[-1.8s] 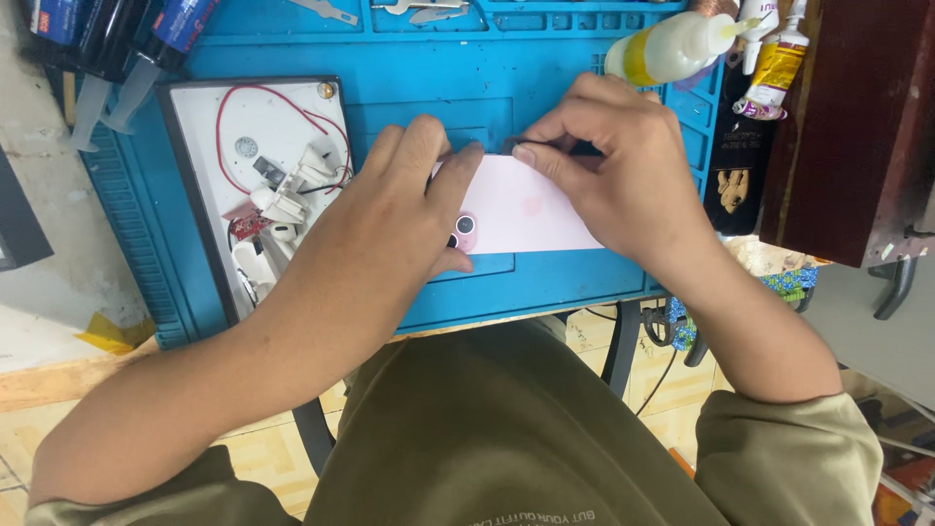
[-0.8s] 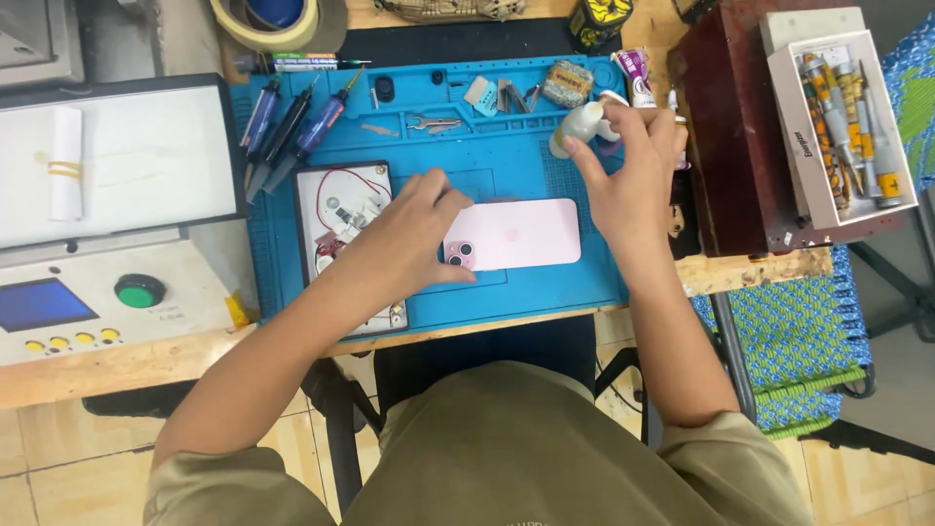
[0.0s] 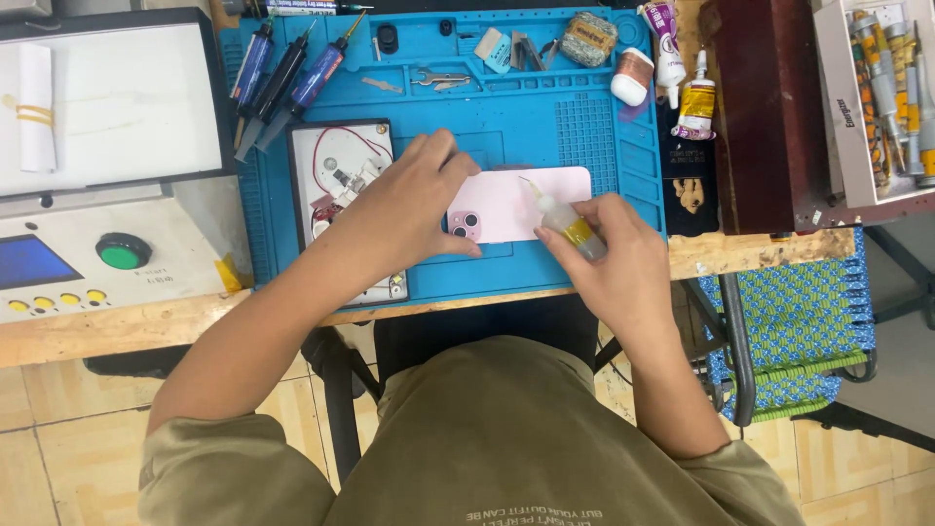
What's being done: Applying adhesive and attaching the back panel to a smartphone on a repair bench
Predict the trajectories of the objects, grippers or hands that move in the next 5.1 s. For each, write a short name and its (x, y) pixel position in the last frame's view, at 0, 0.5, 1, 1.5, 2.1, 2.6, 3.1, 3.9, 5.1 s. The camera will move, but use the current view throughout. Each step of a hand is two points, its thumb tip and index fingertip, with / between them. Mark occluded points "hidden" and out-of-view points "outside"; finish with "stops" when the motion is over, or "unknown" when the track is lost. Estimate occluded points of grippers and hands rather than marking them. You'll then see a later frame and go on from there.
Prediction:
needle-tip squeeze bottle with yellow label: (571, 228) (600, 203) (603, 90) stops
thin dark razor blade: (514, 167) (514, 167) (514, 167) (514, 167) (506, 173) (497, 173) (497, 169) stops
right hand: (541, 233)/(578, 213) (578, 203)/(612, 161) (586, 111)/(625, 45) (507, 178)/(504, 154) (508, 170)/(508, 169) (497, 169)/(499, 170) (500, 167)/(501, 165) (496, 171)/(501, 170) (492, 170)/(500, 171)

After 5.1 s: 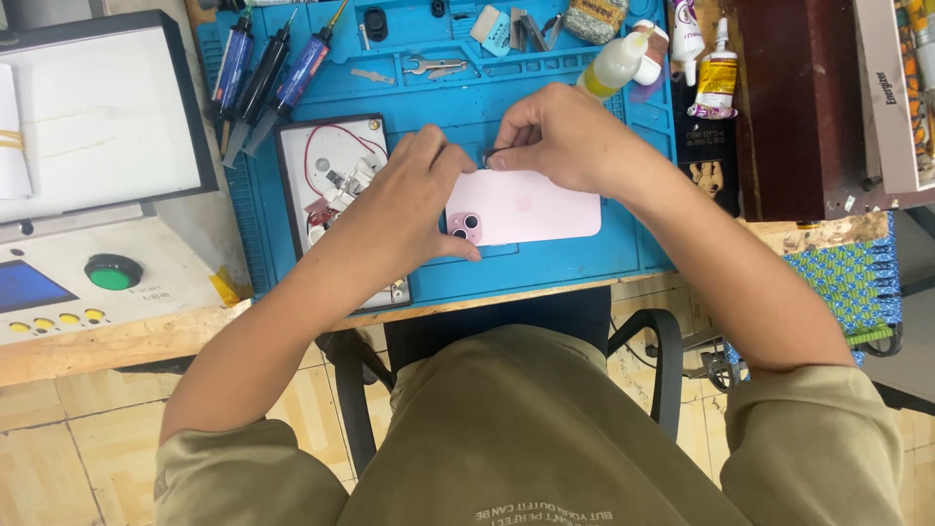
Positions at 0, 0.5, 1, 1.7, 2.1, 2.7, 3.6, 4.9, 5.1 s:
needle-tip squeeze bottle with yellow label: (612, 67) (612, 67) (612, 67) (612, 67) (612, 67) (612, 67) (581, 241) (613, 79) (626, 76)
thin dark razor blade: (492, 158) (503, 165) (513, 155) (524, 158) (519, 156) (515, 167) stops
left hand: (476, 265)/(470, 171) (468, 256)/(462, 175) (465, 255)/(462, 175) (465, 251)/(465, 166) (469, 253)/(482, 173) (466, 267)/(478, 165) outside (494, 281)/(491, 182) (482, 273)/(486, 164)
right hand: (491, 163)/(499, 163) (503, 163)/(511, 164) (516, 155)/(520, 154) (521, 158)/(530, 160) (521, 160)/(523, 155) (603, 97)/(682, 11) (559, 246)/(573, 215) (599, 103)/(629, 50) (609, 114)/(690, 16)

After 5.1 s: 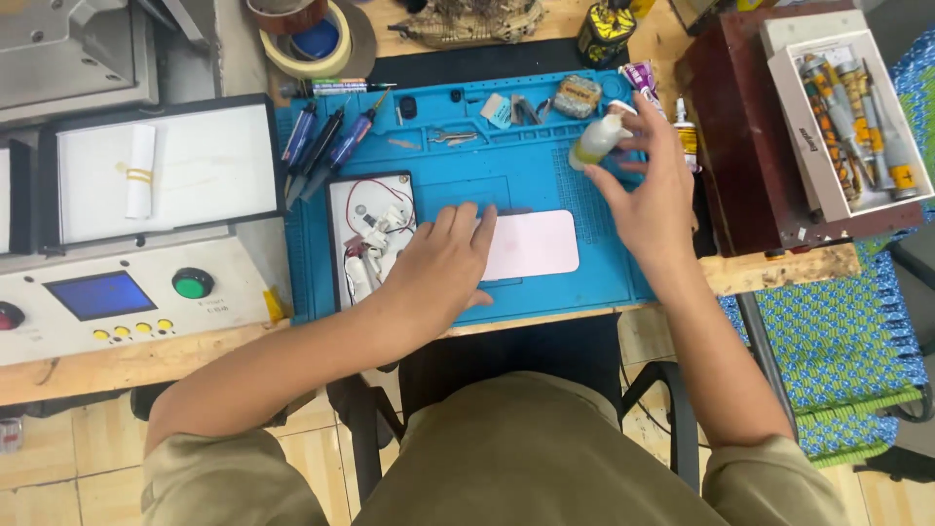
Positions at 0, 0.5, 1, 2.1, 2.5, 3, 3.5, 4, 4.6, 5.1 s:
left hand: (487, 306)/(489, 210) (476, 289)/(482, 219) (475, 288)/(482, 222) (474, 288)/(478, 223) (473, 288)/(477, 224) (474, 286)/(480, 221) (474, 284)/(479, 219) (472, 287)/(479, 221) (472, 286)/(480, 222) (471, 292)/(471, 221)
right hand: (586, 168)/(636, 95) (512, 216)/(507, 211) (511, 210)/(506, 211) (509, 210)/(512, 208) (514, 212)/(522, 213) (518, 205)/(520, 208) (514, 215)/(531, 215) (523, 212)/(528, 215) (525, 218)/(527, 219) (497, 213)/(504, 216)

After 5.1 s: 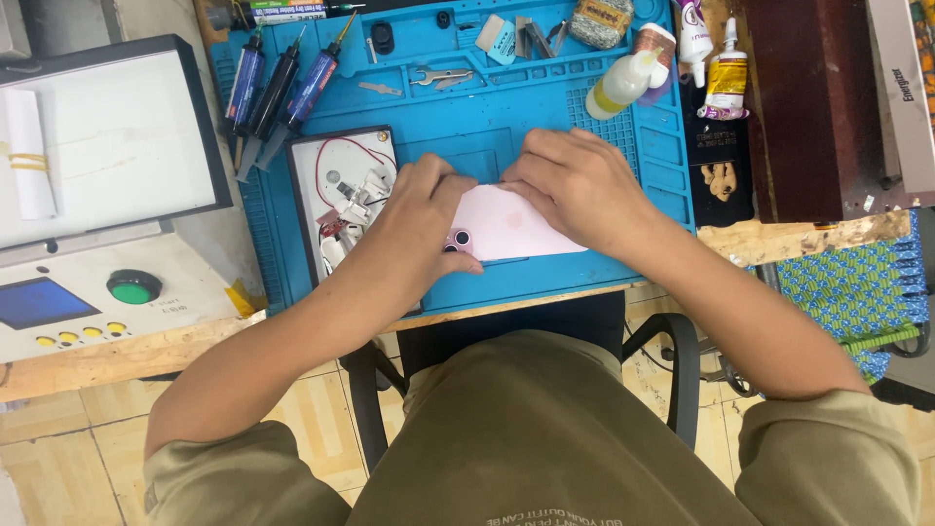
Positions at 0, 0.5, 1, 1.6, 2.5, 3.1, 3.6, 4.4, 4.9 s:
thin dark razor blade: (507, 180) (501, 174) (504, 179) (520, 172) (524, 172) (539, 181) (534, 174) (532, 174) (532, 187)
right hand: (504, 178)/(512, 181) (508, 174)/(509, 174) (511, 180)/(513, 183) (525, 178)/(535, 175) (533, 176)/(535, 178) (543, 178)/(547, 176) (541, 181)/(539, 174) (537, 179)/(536, 174) (556, 181)/(563, 159)

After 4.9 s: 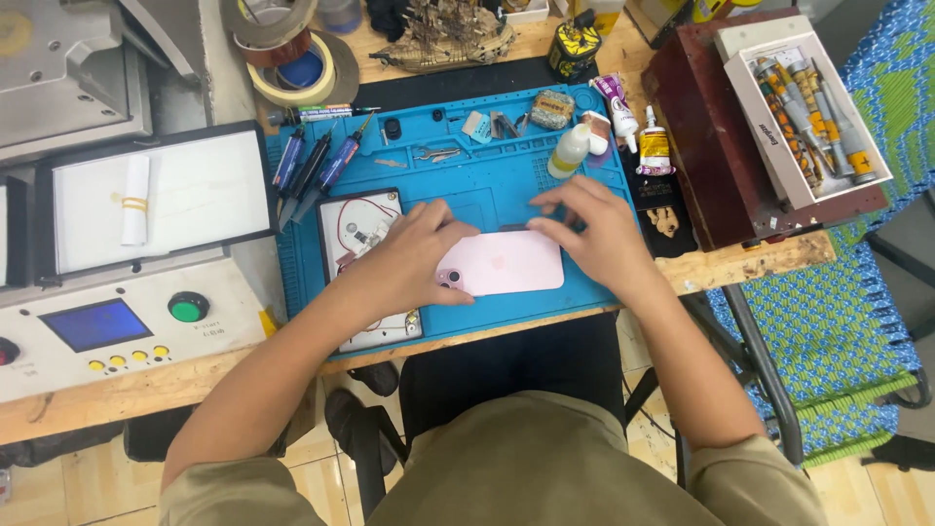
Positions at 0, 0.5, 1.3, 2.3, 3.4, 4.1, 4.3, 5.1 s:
needle-tip squeeze bottle with yellow label: (570, 150) (572, 157) (567, 267) (558, 148) stops
right hand: (531, 222)/(534, 204) (549, 172)/(581, 145) (550, 275)/(556, 238) (544, 222)/(547, 200) (516, 230)/(519, 228) (517, 226)/(521, 224) (515, 231)/(532, 232) (521, 224)/(523, 229)

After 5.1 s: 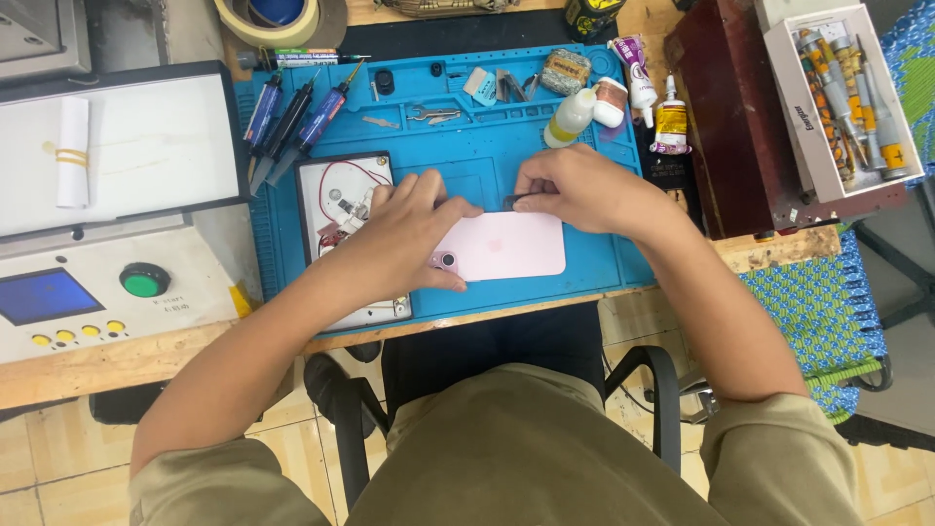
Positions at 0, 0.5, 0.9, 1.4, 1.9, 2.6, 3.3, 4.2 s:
thin dark razor blade: (514, 200) (520, 206) (515, 203) (517, 201) (517, 200) (522, 209) (535, 207) (527, 201)

